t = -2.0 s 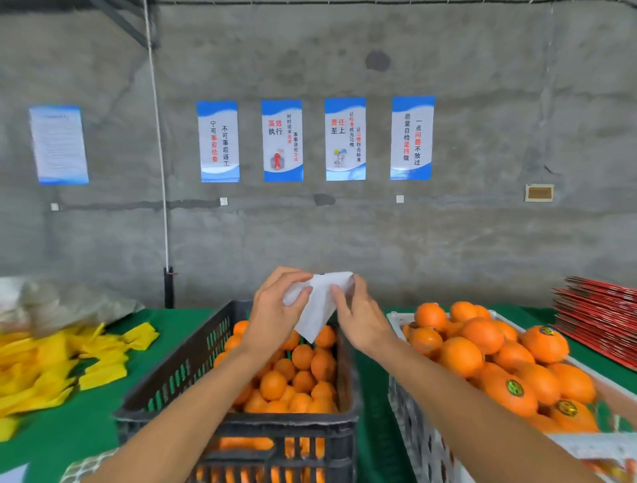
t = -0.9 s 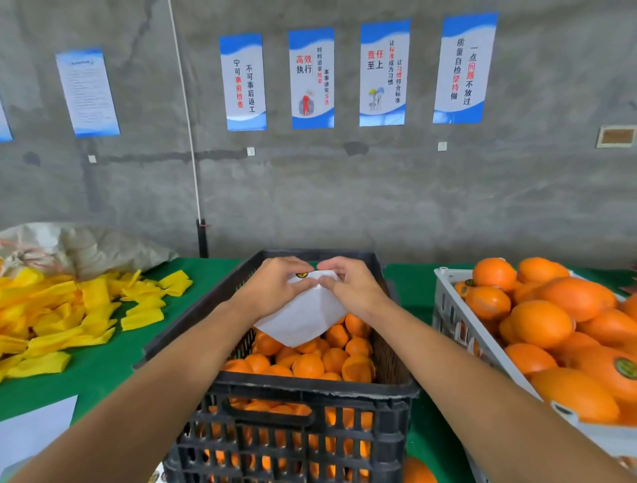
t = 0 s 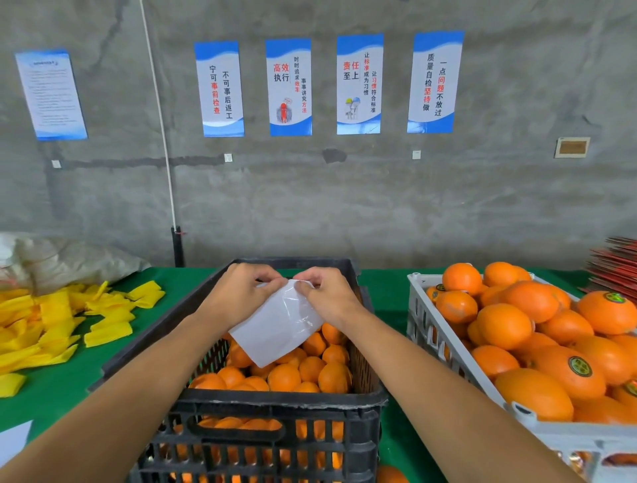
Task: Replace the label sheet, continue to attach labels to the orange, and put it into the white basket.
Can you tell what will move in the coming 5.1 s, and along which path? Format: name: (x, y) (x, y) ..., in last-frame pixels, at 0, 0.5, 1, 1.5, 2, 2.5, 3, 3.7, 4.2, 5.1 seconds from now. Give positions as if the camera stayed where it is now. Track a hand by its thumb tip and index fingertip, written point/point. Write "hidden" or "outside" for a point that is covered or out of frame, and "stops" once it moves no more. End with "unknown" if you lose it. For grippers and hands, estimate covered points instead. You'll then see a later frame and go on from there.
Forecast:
nearly empty white label sheet: (278, 324) (266, 324) (268, 379) (268, 379) (268, 379) (268, 379) (268, 379) (268, 379) (268, 379) (265, 389)
round shiny label sticker: (274, 284) (273, 284) (287, 286) (285, 278) (287, 287) (288, 301) (285, 293) (284, 291) (284, 305) (283, 334)
left hand: (285, 281)/(287, 284) (275, 273)/(276, 281) (289, 276)/(282, 289) (285, 273)/(276, 291) (287, 275)/(277, 309) (281, 281)/(280, 311) (278, 274)/(282, 311) (280, 275)/(287, 296) (270, 271)/(279, 305) (262, 365)/(245, 376)
right hand: (298, 281)/(294, 278) (290, 298)/(286, 295) (287, 289)/(290, 285) (285, 282)/(284, 288) (293, 283)/(289, 287) (292, 295)/(298, 310) (289, 285)/(299, 307) (288, 291)/(288, 284) (291, 297)/(289, 305) (287, 326)/(289, 334)

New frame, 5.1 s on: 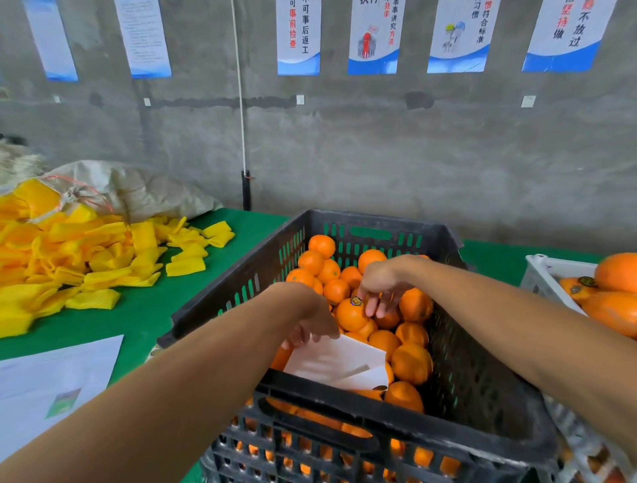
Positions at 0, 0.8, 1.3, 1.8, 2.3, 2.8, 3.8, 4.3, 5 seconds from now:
nearly empty white label sheet: (336, 364) (338, 362) (348, 366) (357, 327) (522, 268) outside (399, 288) (363, 292) (326, 302)
orange: (351, 315) (348, 315) (343, 294) (396, 257) outside outside hidden hidden hidden
round shiny label sticker: hidden (383, 379) (387, 346) (392, 308) (540, 317) outside (480, 261) (393, 244) hidden
left hand: (332, 333)/(312, 339) (335, 344)/(314, 339) (355, 388)/(351, 357) (371, 312)/(366, 303) (535, 260)/(549, 252) outside (375, 253)/(375, 229) (354, 256)/(367, 236) (334, 255)/(328, 237)
right hand: (361, 294)/(362, 302) (353, 321)/(350, 309) (348, 309)/(333, 279) (393, 275)/(390, 232) outside outside (398, 242)/(394, 250) (405, 243)/(397, 254) (357, 377)/(370, 373)

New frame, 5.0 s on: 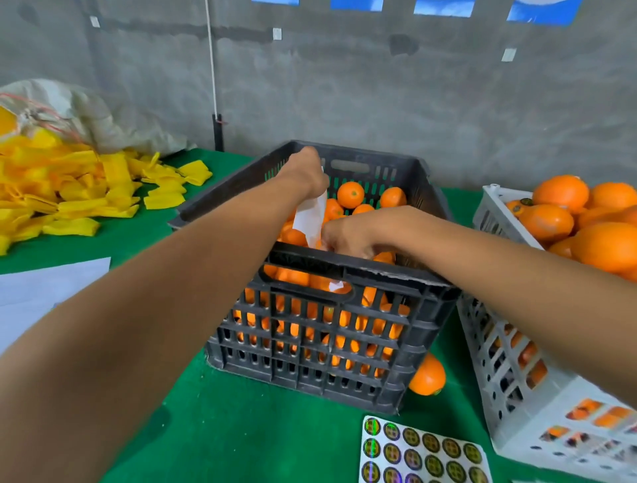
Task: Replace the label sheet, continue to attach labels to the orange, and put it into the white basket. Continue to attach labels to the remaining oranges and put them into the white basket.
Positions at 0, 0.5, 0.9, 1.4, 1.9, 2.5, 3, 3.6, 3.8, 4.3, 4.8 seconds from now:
nearly empty white label sheet: (311, 216) (312, 215) (320, 211) (472, 109) outside outside outside outside outside stops
full sheet of round shiny labels: (422, 460) (422, 460) (422, 460) (422, 460) (422, 460) (422, 460) (422, 460) (422, 460) (422, 460) outside (407, 456)
orange: hidden hidden hidden (451, 162) outside outside outside stops
left hand: (318, 175)/(312, 161) (314, 177)/(314, 159) (323, 179)/(331, 165) (441, 143)/(457, 116) (593, 173)/(622, 135) outside (607, 357)/(634, 300) (516, 473)/(528, 456) outside/(496, 478) outside/(423, 394) (432, 400)/(440, 388)
right hand: (336, 272)/(347, 269) (337, 278)/(350, 275) (328, 289)/(345, 290) (434, 169)/(468, 142) outside outside outside outside (616, 470)/outside (441, 467)/(435, 413) (442, 399)/(439, 396)

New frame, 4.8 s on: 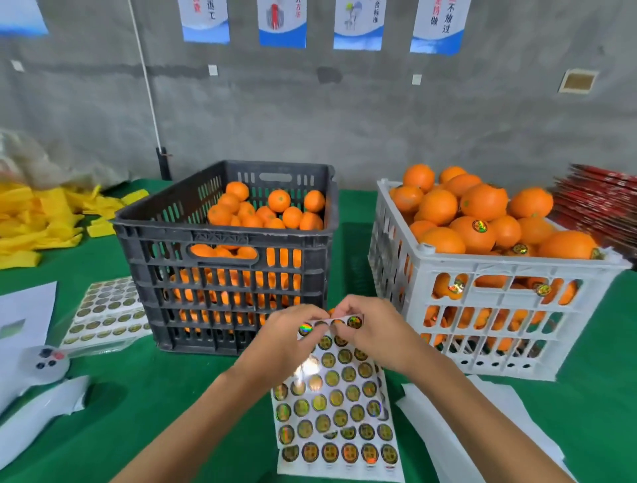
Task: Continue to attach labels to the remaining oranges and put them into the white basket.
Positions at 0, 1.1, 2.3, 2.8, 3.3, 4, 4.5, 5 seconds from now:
full sheet of round shiny labels: (324, 381) (257, 189) (229, 203) (237, 204) (246, 193) (243, 215) (218, 221) (243, 216)
orange: hidden hidden hidden hidden (238, 245) (262, 170) (266, 176) (291, 163)
left hand: (327, 325)/(334, 318) (249, 150)/(250, 142) (231, 162)/(232, 162) (237, 160)/(240, 161) (229, 159)/(232, 162) (253, 153)/(253, 158) (256, 148)/(248, 180) (262, 178)/(278, 158)
right hand: (334, 323)/(331, 321) (273, 151)/(267, 124) (264, 222)/(256, 217) unknown

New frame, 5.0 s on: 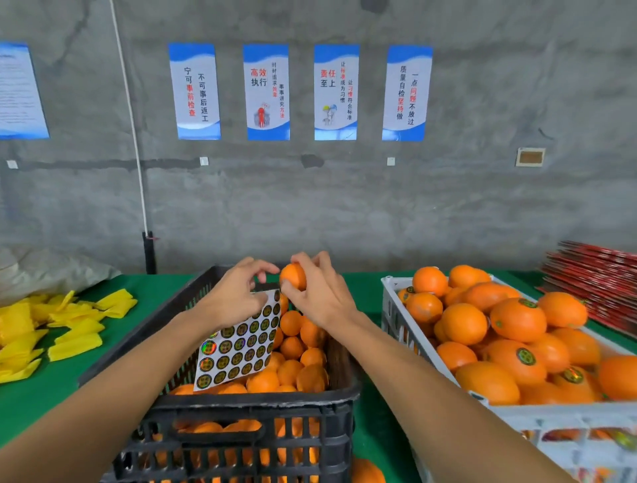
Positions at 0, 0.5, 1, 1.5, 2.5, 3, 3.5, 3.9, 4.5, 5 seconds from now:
full sheet of round shiny labels: (239, 341) (353, 295) (371, 302) (315, 297) (255, 318) (248, 331) (237, 345) (216, 350) (238, 330) (254, 291)
orange: (294, 278) (472, 255) (469, 275) (482, 272) stops
left hand: (261, 297)/(279, 274) (380, 268)/(387, 254) (372, 284)/(378, 274) (310, 262)/(324, 247) (263, 282)/(262, 274) (259, 288)/(257, 300) (253, 314)/(253, 313) (248, 308)/(249, 308) (240, 297)/(254, 294) (235, 280)/(237, 261)
right hand: (285, 281)/(292, 263) (472, 264)/(474, 243) (480, 280)/(477, 264) (325, 270)/(334, 240) (270, 286)/(264, 287) (268, 296)/(264, 307) (269, 321)/(269, 330) (241, 419)/(246, 406) (253, 415)/(266, 396) (295, 320)/(310, 286)

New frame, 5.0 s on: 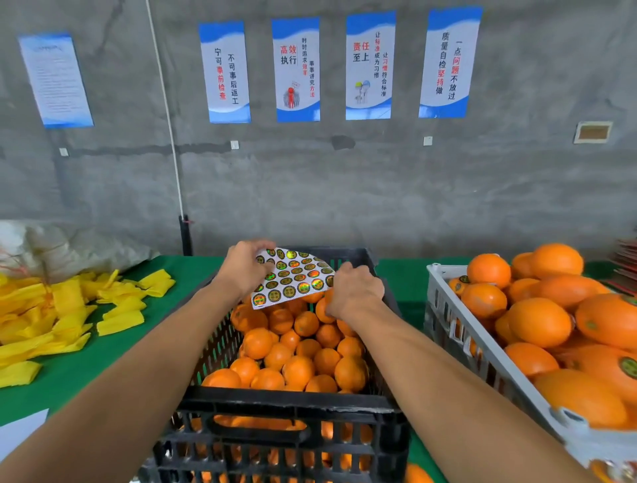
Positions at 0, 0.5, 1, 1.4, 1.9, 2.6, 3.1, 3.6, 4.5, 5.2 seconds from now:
full sheet of round shiny labels: (290, 276) (281, 280) (277, 284) (288, 276) (281, 284) (277, 301) (278, 292) (294, 269) (379, 217) (445, 258)
orange: (332, 301) (348, 224) (293, 263) (292, 273) (292, 275) (287, 269) (292, 266) (296, 272) (408, 244) (498, 270)
left hand: (270, 263)/(272, 244) (262, 258)/(262, 249) (274, 245)/(276, 248) (277, 256)/(279, 245) (276, 249)/(276, 251) (282, 241)/(282, 262) (289, 236)/(295, 252) (284, 234)/(293, 242) (366, 257)/(376, 211) (438, 272)/(440, 234)
right hand: (333, 307)/(349, 272) (333, 232)/(366, 216) (283, 275)/(305, 247) (279, 285)/(304, 254) (277, 287)/(302, 260) (275, 286)/(293, 254) (280, 280)/(296, 242) (285, 292)/(298, 254) (403, 258)/(415, 234) (494, 274)/(516, 252)

